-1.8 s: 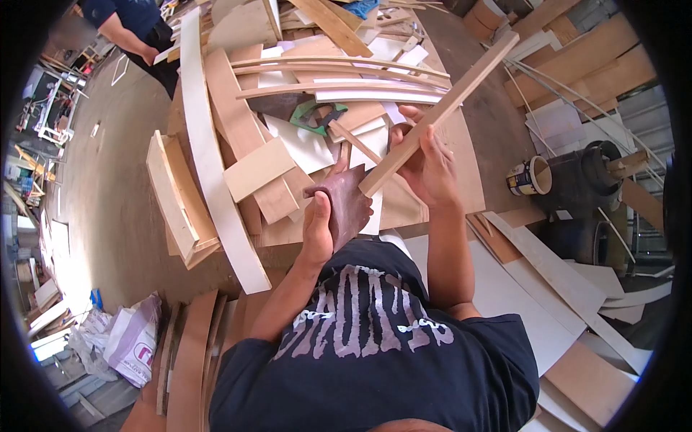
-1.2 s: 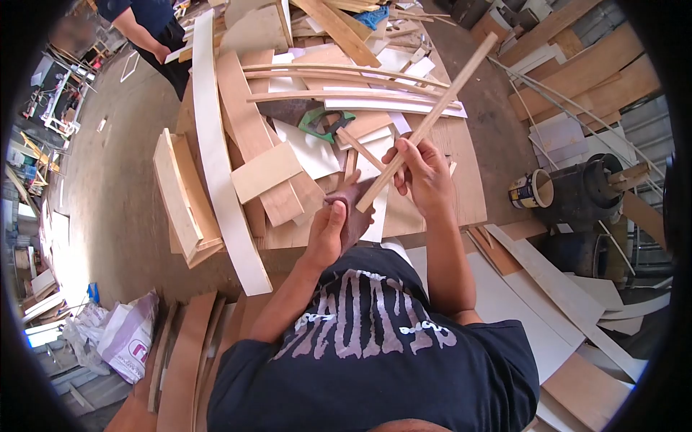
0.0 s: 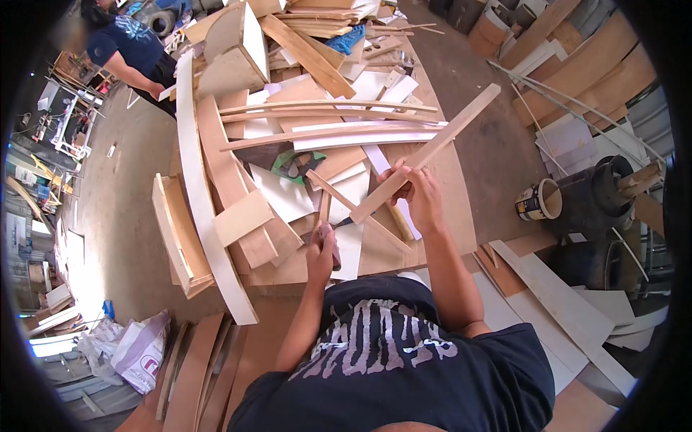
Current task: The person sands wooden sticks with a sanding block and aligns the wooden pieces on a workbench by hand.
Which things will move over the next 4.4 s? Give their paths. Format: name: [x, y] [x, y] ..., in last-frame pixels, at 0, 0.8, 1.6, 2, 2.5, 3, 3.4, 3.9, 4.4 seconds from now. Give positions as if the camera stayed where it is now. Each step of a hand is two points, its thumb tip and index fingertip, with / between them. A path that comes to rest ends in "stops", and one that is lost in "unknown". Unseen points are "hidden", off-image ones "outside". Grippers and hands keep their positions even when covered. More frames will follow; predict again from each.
reddish-brown sanding block: [328, 244] [333, 228] stops
short wooden stick: [428, 152] [436, 132] [446, 160] [455, 162] [447, 165] [417, 174] [425, 173] [385, 193] [361, 202]
left hand: [326, 232]/[323, 222] [367, 212]/[362, 200] [349, 222]/[355, 217] [377, 236]/[375, 237] [429, 219]/[429, 222] [439, 204]/[435, 200] [451, 231]/[444, 229] [428, 248]/[408, 254] [408, 238]/[402, 240]
right hand: [405, 164]/[394, 167] [421, 151]/[409, 153] [415, 180]/[403, 179] [419, 205]/[416, 198] [460, 209]/[457, 198] [460, 197]/[458, 186] [468, 189]/[460, 176] [428, 205]/[419, 192] [399, 220]/[394, 207]

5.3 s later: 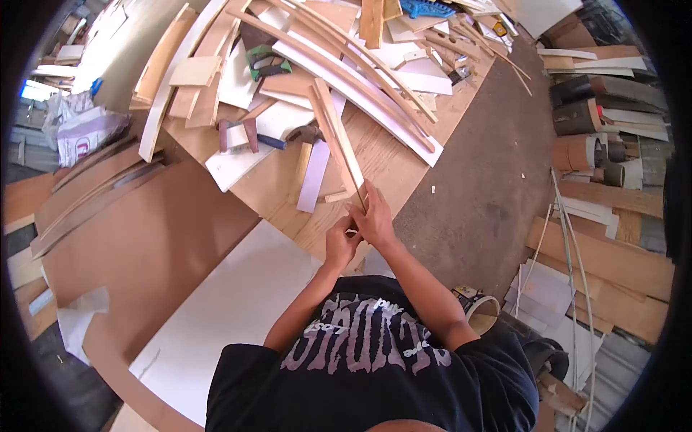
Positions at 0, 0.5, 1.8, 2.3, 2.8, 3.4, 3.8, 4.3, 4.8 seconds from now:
short wooden stick: [344, 143] [365, 165] [331, 221] [330, 220] [350, 204] [396, 176] [408, 161] [383, 160] [381, 161]
short wooden stick: [334, 148] [350, 171] [320, 230] [327, 221] [347, 209] [386, 187] [396, 169] [372, 167] [377, 168]
left hand: [361, 232]/[360, 218] [372, 203]/[360, 185] [304, 256]/[289, 205] [234, 251]/[214, 221] [265, 190]/[264, 177] [341, 155]/[335, 150] [371, 166]/[351, 157] [368, 210]/[361, 201] [356, 179]/[353, 170]
right hand: [349, 206]/[366, 181] [402, 224]/[408, 196] [442, 191]/[429, 195] [433, 191]/[424, 199] [436, 206]/[431, 215] [447, 192]/[447, 200] [455, 179]/[456, 187] [420, 182]/[421, 185] [427, 185]/[431, 177]

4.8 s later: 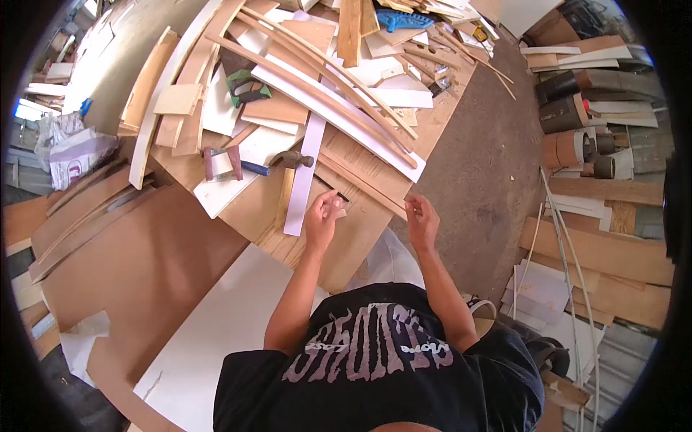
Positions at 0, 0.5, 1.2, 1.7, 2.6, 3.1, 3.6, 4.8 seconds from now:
long wooden strip: [318, 93] [315, 98] [351, 163] [392, 201] [438, 212] [366, 186] [348, 169] [335, 160]
left hand: [338, 203]/[335, 194] [349, 206]/[344, 200] [344, 179]/[348, 169] [409, 215]/[407, 215] [414, 234]/[404, 229] [374, 235]/[370, 228] [351, 224]/[348, 216] [358, 233]/[355, 226]
right hand: [409, 203]/[413, 196] [355, 129]/[360, 115] [433, 222]/[436, 212] [436, 254]/[439, 235] [459, 230]/[455, 215] [393, 202]/[387, 190] [365, 182]/[361, 169] [337, 163]/[335, 150]

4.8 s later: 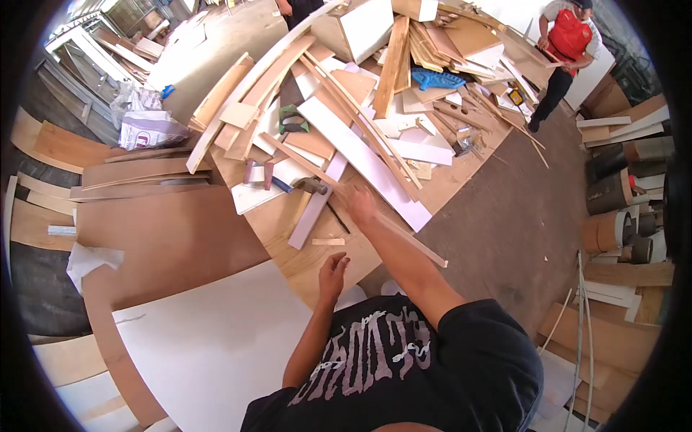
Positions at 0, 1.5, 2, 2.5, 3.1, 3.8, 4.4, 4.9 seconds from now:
long wooden strip: [351, 198] [368, 126] hidden hidden hidden hidden hidden hidden
bundle of long wooden strips: [362, 121] [362, 121] [351, 107] [320, 109] [221, 98] [234, 103] [242, 96] [224, 127]
left hand: [344, 259]/[345, 253] [366, 246]/[362, 241] [373, 228]/[370, 224] [342, 186]/[322, 170] [277, 207]/[262, 199] [290, 238]/[280, 230] [294, 225]/[285, 213] [268, 189]/[272, 191]
right hand: [347, 197]/[348, 186] [382, 147]/[382, 135] [383, 161]/[392, 155] [377, 216]/[385, 209] [295, 259]/[303, 235] [294, 265]/[297, 238] [294, 256]/[300, 225] [313, 266]/[323, 243]

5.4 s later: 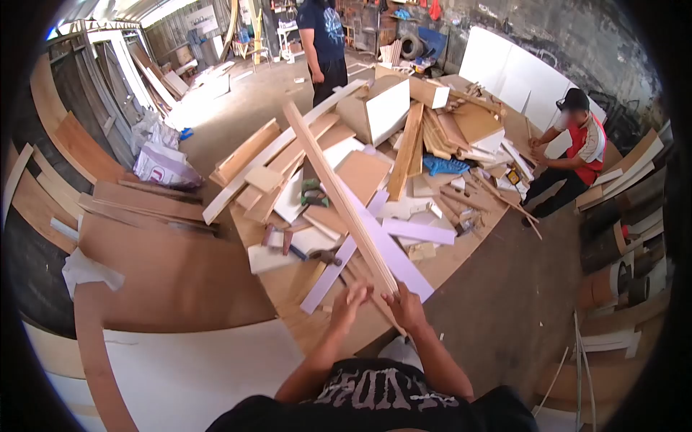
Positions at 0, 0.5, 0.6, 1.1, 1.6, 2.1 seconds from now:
bundle of long wooden strips: [344, 205] [377, 197] [380, 198] [382, 186] [380, 199] [397, 223]
left hand: [361, 289]/[363, 283] [395, 267]/[395, 261] [399, 266]/[398, 260] [407, 275]/[404, 273] [397, 294]/[397, 291] [396, 313]/[399, 309]
right hand: [383, 294]/[394, 283] [411, 277]/[419, 272] [412, 269]/[420, 265] [410, 247]/[416, 238] [409, 257]/[414, 243] [422, 294]/[430, 275]

